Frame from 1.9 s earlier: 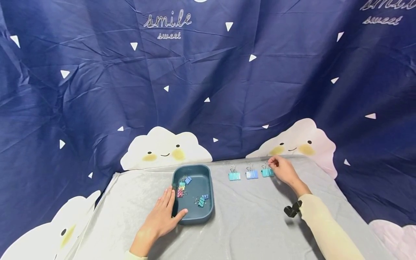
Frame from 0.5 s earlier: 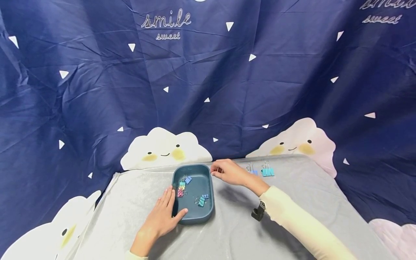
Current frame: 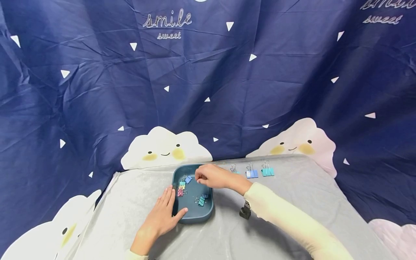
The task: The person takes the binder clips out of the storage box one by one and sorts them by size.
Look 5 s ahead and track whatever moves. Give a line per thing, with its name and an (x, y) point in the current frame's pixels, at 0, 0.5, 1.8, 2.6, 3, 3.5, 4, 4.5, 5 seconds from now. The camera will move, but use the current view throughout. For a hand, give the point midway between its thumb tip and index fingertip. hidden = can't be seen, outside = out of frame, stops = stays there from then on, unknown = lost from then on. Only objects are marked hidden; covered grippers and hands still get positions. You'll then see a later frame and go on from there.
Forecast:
medium teal binder clip: (202, 201) (202, 201) (197, 202) (195, 200) (194, 195) (198, 186) (205, 182) (216, 180) (225, 178)
right hand: (202, 182) (197, 193) (201, 200) (199, 197) (199, 191) (204, 183) (210, 180) (222, 179) (230, 177)

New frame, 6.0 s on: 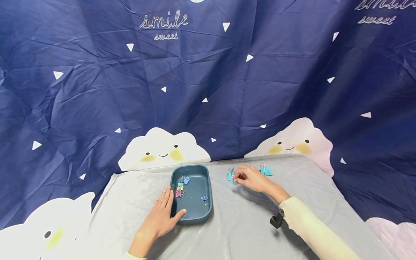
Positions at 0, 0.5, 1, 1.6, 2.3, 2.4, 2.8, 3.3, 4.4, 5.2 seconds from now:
right hand: (238, 181) (238, 187) (240, 188) (239, 187) (238, 179) (235, 179) (218, 177) (200, 177) (189, 179) (195, 185)

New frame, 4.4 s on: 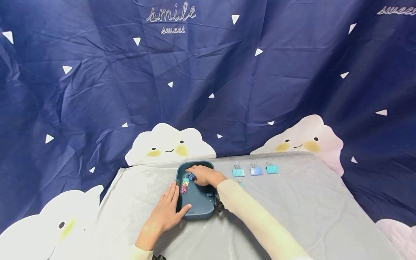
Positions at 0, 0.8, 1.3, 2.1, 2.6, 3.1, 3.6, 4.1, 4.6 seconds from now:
medium blue binder clip: (191, 177) (194, 182) (192, 183) (198, 179) (211, 174) (230, 172) (245, 174) (254, 181) (257, 185)
right hand: (195, 176) (201, 182) (197, 181) (203, 177) (217, 171) (234, 171) (249, 174) (260, 179) (264, 183)

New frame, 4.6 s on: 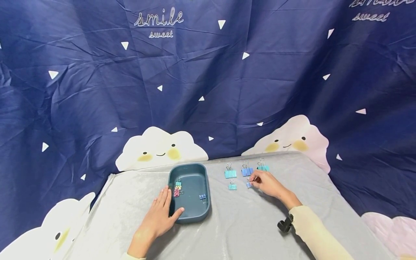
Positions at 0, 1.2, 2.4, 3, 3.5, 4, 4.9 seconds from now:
right hand: (255, 183) (257, 182) (227, 177) (205, 180) (191, 182) (184, 179) (181, 188)

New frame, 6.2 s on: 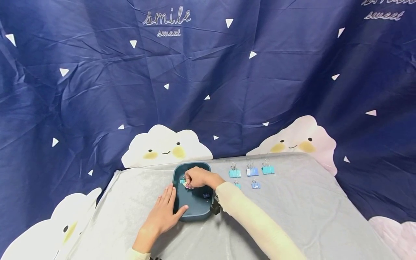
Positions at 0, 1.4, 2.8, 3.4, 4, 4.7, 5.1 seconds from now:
pink binder clip: (188, 186) (196, 180) (219, 172) (237, 171) (257, 175) (272, 183) (273, 184)
right hand: (195, 185) (201, 178) (225, 171) (243, 170) (262, 173) (278, 181) (280, 182)

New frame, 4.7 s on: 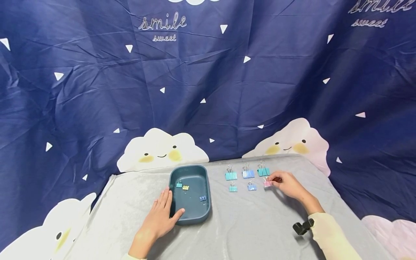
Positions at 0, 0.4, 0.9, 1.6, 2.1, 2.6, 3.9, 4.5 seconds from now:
right hand: (274, 182) (275, 184) (275, 184) (277, 179) (260, 176) (234, 174) (188, 176) (183, 176)

